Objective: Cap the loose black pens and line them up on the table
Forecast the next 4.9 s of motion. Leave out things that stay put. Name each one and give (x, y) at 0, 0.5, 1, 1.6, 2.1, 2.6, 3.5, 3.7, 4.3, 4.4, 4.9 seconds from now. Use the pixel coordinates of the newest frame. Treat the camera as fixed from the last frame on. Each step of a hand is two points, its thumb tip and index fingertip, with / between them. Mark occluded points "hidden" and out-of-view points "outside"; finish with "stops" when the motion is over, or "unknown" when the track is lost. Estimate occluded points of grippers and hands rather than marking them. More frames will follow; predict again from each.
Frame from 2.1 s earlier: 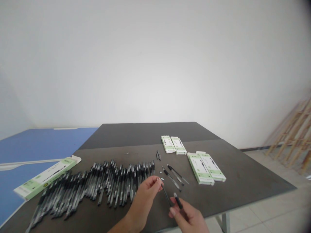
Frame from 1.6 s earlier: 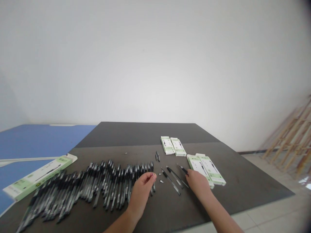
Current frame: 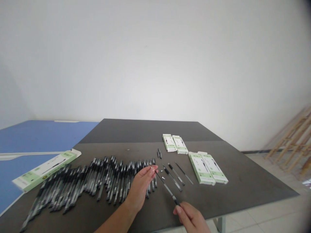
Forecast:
clear pen with black grip: (178, 206) (179, 206) (179, 201) (174, 197) (176, 198) (173, 198) (169, 195) (170, 197) (196, 182) (195, 181) (193, 183)
left hand: (154, 170)/(157, 167) (156, 172)/(158, 169) (163, 182)/(167, 182) (165, 183)/(168, 185) (168, 186)/(174, 194) (167, 184)/(171, 188) (160, 177)/(163, 178) (159, 177)/(162, 177) (168, 188)/(169, 192) (169, 187)/(169, 191) (168, 179)/(170, 182)
right hand: (177, 208)/(175, 218) (177, 208)/(176, 216) (175, 206)/(172, 212) (168, 201)/(166, 204) (171, 199)/(164, 203) (169, 198)/(162, 204) (169, 201)/(161, 206) (169, 200)/(163, 206) (191, 187)/(187, 185) (191, 185)/(188, 181) (189, 186)/(185, 181)

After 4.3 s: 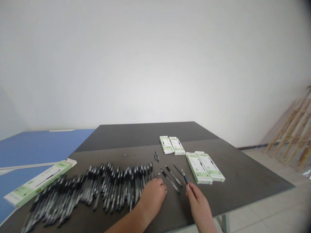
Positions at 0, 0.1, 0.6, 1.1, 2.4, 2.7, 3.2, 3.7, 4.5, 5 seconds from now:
clear pen with black grip: (188, 183) (188, 182) (185, 185) (175, 191) (186, 202) (187, 182) (179, 169) (179, 173) stops
clear pen with black grip: (174, 176) (174, 176) (174, 176) (174, 176) (174, 176) (174, 176) (174, 176) (169, 173) (175, 198) (175, 198)
thin ink refill: hidden hidden hidden hidden (160, 177) (164, 186) (165, 186) (165, 187) (160, 178) (160, 178)
left hand: (166, 191)/(167, 196) (167, 190)/(167, 194) (165, 182)/(167, 185) (168, 186)/(172, 186) (149, 166)/(151, 164) (154, 171)/(157, 169) (154, 171)/(157, 170) (155, 172)/(157, 170) (147, 166)/(149, 163) (148, 166)/(151, 164)
right hand: (188, 188)/(185, 186) (188, 186)/(185, 183) (186, 187)/(183, 183) (179, 196)/(176, 190) (192, 205)/(189, 200) (192, 182)/(190, 178) (186, 171)/(184, 171) (177, 174)/(178, 177) (186, 209)/(181, 208) (186, 209)/(181, 207)

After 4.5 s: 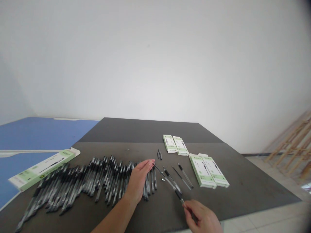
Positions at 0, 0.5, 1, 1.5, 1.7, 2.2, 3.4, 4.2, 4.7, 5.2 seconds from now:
clear pen with black grip: (181, 199) (181, 199) (179, 200) (176, 198) (174, 197) (176, 194) (173, 190) (185, 185) (187, 185) (180, 193)
thin ink refill: (164, 176) (164, 176) (170, 181) hidden hidden hidden hidden hidden hidden hidden
pen cap: hidden hidden hidden hidden hidden hidden (159, 155) (159, 155) (158, 158) (158, 162)
left hand: (152, 163)/(154, 160) (153, 164)/(155, 161) (166, 175)/(169, 176) (164, 176)/(168, 172) (165, 176)/(168, 173) (168, 179)/(172, 181) (162, 173)/(165, 172) (154, 154)/(155, 152) (160, 152)/(157, 150) (160, 166)/(161, 165)

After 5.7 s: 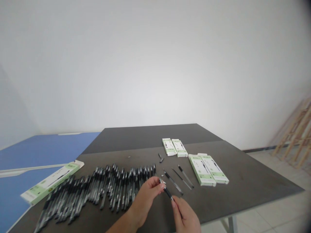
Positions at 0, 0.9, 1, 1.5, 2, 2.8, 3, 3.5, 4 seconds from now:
clear pen with black grip: (171, 197) (146, 157) (142, 159) (137, 163) stops
clear pen with black grip: (173, 183) (173, 183) (173, 183) (173, 183) (173, 183) (173, 183) (172, 181) (172, 182) (171, 204)
thin ink refill: (182, 179) (182, 179) (182, 179) (182, 179) (173, 175) (148, 192) (147, 190) (147, 187) (145, 180)
left hand: (165, 184)/(165, 184) (132, 169)/(134, 165) (132, 169)/(135, 166) (137, 171)/(140, 168) (137, 171)/(140, 168) (150, 178)/(153, 184) (148, 177)/(151, 181) (147, 175)/(149, 178) (141, 172)/(144, 173)
right hand: (173, 204)/(169, 198) (150, 159)/(148, 159) (144, 159)/(143, 157) (167, 155)/(165, 157) (184, 177)/(184, 178) (171, 177)/(171, 182) (177, 180)/(179, 183) (177, 186)/(176, 189) (179, 212)/(177, 215)

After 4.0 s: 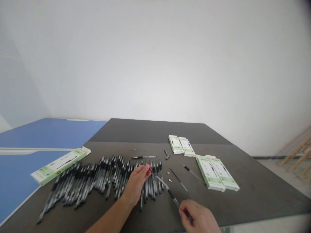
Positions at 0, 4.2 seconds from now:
clear pen with black grip: (176, 203) (193, 199)
left hand: (149, 167)/(151, 168) (169, 158)/(170, 158)
right hand: (185, 212)/(182, 215) (196, 204)/(184, 205)

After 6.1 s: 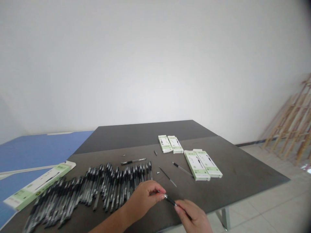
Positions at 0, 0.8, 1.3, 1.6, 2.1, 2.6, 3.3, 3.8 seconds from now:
clear pen with black grip: (183, 170) (183, 170) (183, 170) (175, 165) (171, 177) (169, 194) (171, 192) (175, 186)
clear pen with black grip: (174, 205) (159, 193) stops
thin ink refill: (168, 177) (165, 175) (158, 183) (156, 180) (152, 177) (155, 179) (162, 178) hidden
left hand: (163, 196)/(165, 196) (149, 177)/(153, 173) (157, 175)/(160, 179) (150, 170)/(153, 171) (143, 169)/(146, 168) (146, 170)/(148, 170) (160, 178)/(164, 174) (159, 169)/(161, 174)
right hand: (177, 208)/(172, 207) (171, 181)/(171, 183) (165, 187)/(163, 190) (175, 171)/(174, 168) (176, 180)/(173, 180) (175, 199)/(169, 199) (174, 197)/(170, 196) (176, 193)/(175, 193)

